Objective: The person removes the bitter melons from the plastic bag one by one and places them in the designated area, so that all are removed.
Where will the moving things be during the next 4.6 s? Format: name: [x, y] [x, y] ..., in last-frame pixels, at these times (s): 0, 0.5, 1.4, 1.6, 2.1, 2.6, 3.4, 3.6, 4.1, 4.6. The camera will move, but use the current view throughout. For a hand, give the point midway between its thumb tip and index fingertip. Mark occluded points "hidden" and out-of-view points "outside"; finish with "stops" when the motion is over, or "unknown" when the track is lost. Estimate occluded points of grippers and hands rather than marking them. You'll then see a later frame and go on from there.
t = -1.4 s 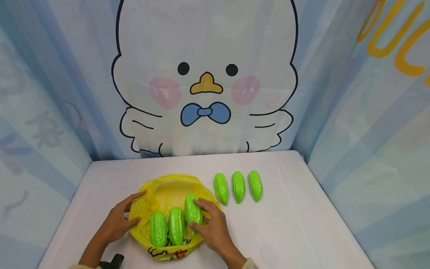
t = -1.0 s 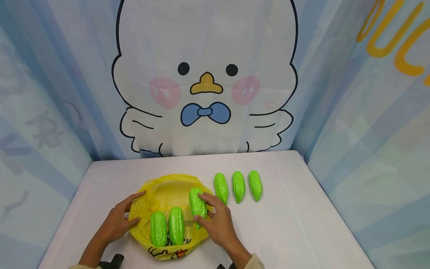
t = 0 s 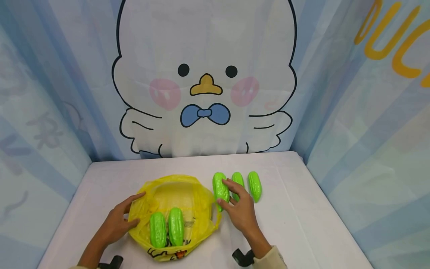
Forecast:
green bitter melon: [221, 191] [237, 185] [258, 179] [262, 178] [268, 179] [271, 182] stops
right hand: [221, 189] [238, 184] [259, 177] [263, 176] [270, 176] [272, 179] [271, 182] [273, 180] [268, 176] [247, 181]

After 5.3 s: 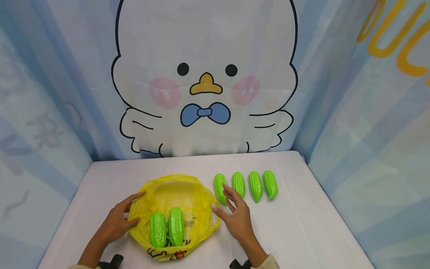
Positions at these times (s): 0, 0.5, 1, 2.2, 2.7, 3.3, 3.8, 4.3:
green bitter melon: [175, 226] [175, 226] [175, 226] [175, 227] [176, 223] [179, 214] [186, 204] [205, 191]
right hand: [219, 194] [202, 203] [187, 213] [174, 221] [176, 218] [180, 207] [188, 198] [206, 186]

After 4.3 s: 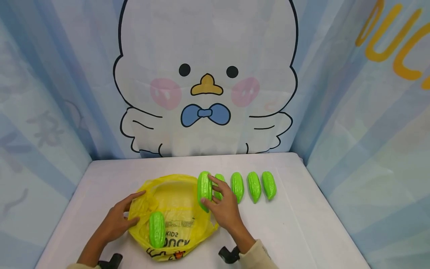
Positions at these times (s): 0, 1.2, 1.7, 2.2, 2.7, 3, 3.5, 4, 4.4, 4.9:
green bitter melon: [205, 191] [247, 175] [261, 173] [273, 170] [280, 172] [283, 175] [284, 182] [284, 186] stops
right hand: [206, 186] [249, 170] [264, 168] [276, 166] [283, 167] [285, 169] [286, 175] [285, 179] [287, 180] [286, 173]

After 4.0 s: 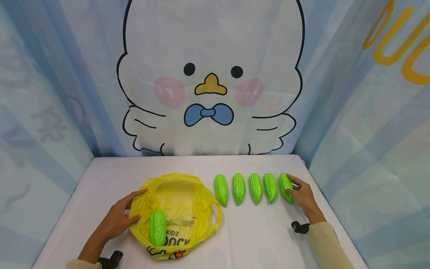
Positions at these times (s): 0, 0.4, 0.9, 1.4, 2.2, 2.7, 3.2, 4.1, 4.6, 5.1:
right hand: [287, 181] [289, 182] [288, 175] [276, 172] [242, 177] [221, 184] [200, 192] [169, 210] [160, 217] [157, 219]

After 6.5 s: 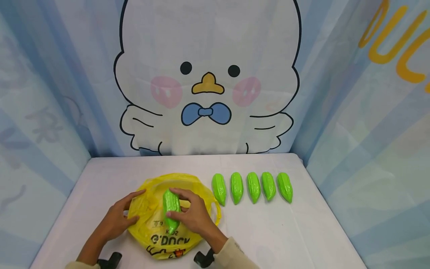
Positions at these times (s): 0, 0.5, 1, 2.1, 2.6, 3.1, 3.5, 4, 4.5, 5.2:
green bitter melon: [171, 211] [180, 207] [190, 202] [214, 194] [225, 191] [237, 190] [244, 190] [256, 187] [268, 185] [280, 184]
right hand: [170, 199] [179, 196] [190, 191] [214, 183] [226, 182] [238, 181] [245, 181] [257, 178] [269, 175] [281, 175]

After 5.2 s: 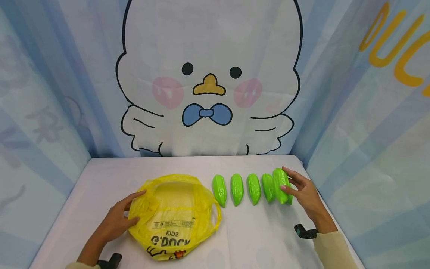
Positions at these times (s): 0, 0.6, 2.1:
green bitter melon: [281, 185] [291, 185] [304, 189]
right hand: [282, 177] [292, 175] [303, 179]

